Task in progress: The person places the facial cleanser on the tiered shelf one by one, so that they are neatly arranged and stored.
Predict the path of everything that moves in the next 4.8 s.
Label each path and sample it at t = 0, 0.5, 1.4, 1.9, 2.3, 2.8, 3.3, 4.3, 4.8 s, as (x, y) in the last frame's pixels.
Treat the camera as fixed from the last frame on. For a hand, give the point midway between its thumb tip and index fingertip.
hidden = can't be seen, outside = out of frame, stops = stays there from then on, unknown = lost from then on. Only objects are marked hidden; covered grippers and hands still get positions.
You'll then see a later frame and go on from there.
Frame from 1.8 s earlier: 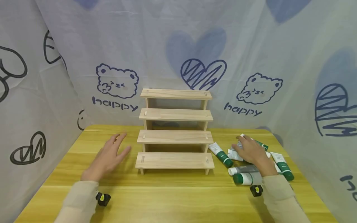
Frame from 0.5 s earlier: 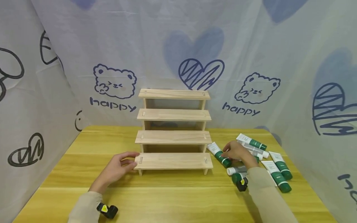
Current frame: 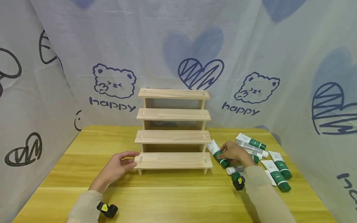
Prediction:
short white and green cleanser tube: (218, 154) (218, 152) (225, 125) (221, 111) (214, 100) (201, 87) (192, 84) (168, 78) (160, 79)
right hand: (216, 152) (216, 151) (223, 126) (220, 113) (213, 102) (201, 90) (193, 87) (169, 82) (162, 82)

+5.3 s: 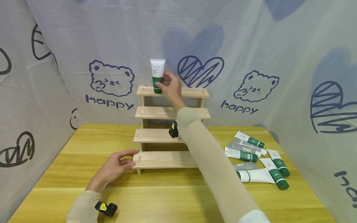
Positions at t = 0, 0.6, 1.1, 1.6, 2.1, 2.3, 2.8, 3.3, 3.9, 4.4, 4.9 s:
right hand: (159, 81) (159, 81) (161, 80) (176, 81) (195, 104) (203, 114) (223, 140) (237, 162) (251, 169) (252, 174) (249, 171)

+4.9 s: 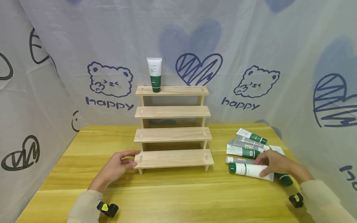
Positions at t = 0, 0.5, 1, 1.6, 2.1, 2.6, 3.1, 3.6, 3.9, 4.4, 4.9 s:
tall white tube with green cap: (252, 170) (247, 162) (242, 158) (236, 157) (233, 159) (233, 158) (230, 157) (229, 157) (229, 154) (228, 140) (222, 131)
right hand: (252, 168) (248, 157) (241, 147) (234, 146) (230, 152) (229, 153) (227, 153) (227, 153) (226, 149) (224, 137) (218, 126)

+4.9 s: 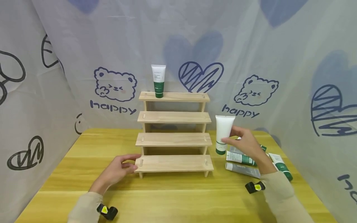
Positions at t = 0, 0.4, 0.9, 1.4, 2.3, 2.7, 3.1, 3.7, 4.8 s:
tall white tube with green cap: (223, 134) (222, 128) (219, 126) (217, 123) (214, 115) (213, 110) (213, 106) (212, 103) (207, 96)
right hand: (218, 133) (217, 129) (214, 126) (213, 123) (210, 116) (209, 111) (209, 108) (209, 105) (204, 98)

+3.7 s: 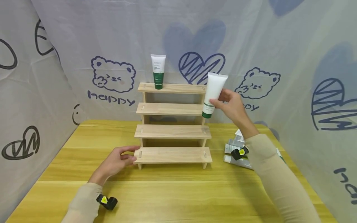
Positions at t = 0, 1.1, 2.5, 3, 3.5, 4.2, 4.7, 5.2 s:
tall white tube with green cap: (213, 95) (207, 88) (199, 78) (195, 74) (189, 73) (184, 69) (182, 69) (180, 69)
right hand: (209, 97) (204, 90) (196, 81) (192, 77) (187, 76) (182, 72) (180, 71) (179, 72)

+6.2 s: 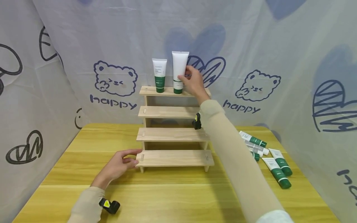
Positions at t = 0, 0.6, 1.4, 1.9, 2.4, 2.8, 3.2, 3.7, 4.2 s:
right hand: (179, 74) (179, 74) (182, 76) (188, 91) (199, 107) (211, 120) (226, 133) (238, 142) (240, 147)

